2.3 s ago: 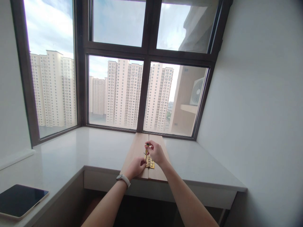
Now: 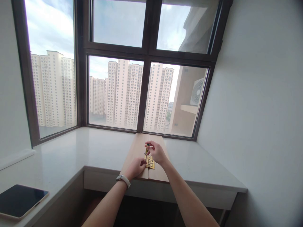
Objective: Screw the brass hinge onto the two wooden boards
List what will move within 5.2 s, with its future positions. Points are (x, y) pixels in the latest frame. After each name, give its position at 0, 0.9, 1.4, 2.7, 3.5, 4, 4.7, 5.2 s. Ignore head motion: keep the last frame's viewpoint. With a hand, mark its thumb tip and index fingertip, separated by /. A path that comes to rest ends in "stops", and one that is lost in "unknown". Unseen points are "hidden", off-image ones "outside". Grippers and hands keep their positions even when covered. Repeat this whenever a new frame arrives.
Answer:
yellow and black screwdriver: (147, 151) (147, 150) (148, 150) (150, 146) (152, 149) (152, 147) stops
left hand: (146, 164)/(146, 166) (146, 164)/(145, 166) (146, 164)/(146, 166) (144, 163)/(147, 162) (143, 163)/(147, 161) (143, 163)/(146, 160) (143, 161)/(146, 155) (143, 161)/(146, 155)
right hand: (148, 146)/(145, 145) (147, 147)/(146, 145) (147, 146)/(149, 146) (150, 141)/(150, 142) (153, 145)/(153, 147) (153, 142)/(153, 144) (152, 141)/(152, 143) (153, 142)/(152, 140)

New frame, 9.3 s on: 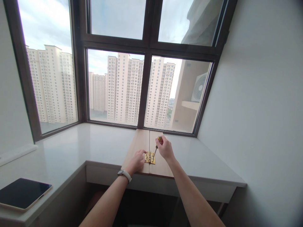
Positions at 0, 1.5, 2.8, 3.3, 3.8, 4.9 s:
left hand: (144, 158)/(147, 154) (157, 147)/(156, 145) (156, 148)/(158, 147) (156, 148)/(157, 145) (157, 148)/(156, 146) (158, 149)/(159, 147)
right hand: (157, 138)/(158, 142) (153, 141)/(156, 144) (154, 141)/(154, 137) (153, 141)/(154, 138) stops

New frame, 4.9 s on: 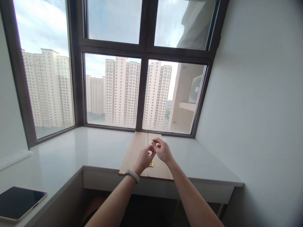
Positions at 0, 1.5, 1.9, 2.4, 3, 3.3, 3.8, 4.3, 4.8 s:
left hand: (156, 152)/(157, 149) (139, 156)/(142, 153) (138, 156)/(140, 155) stops

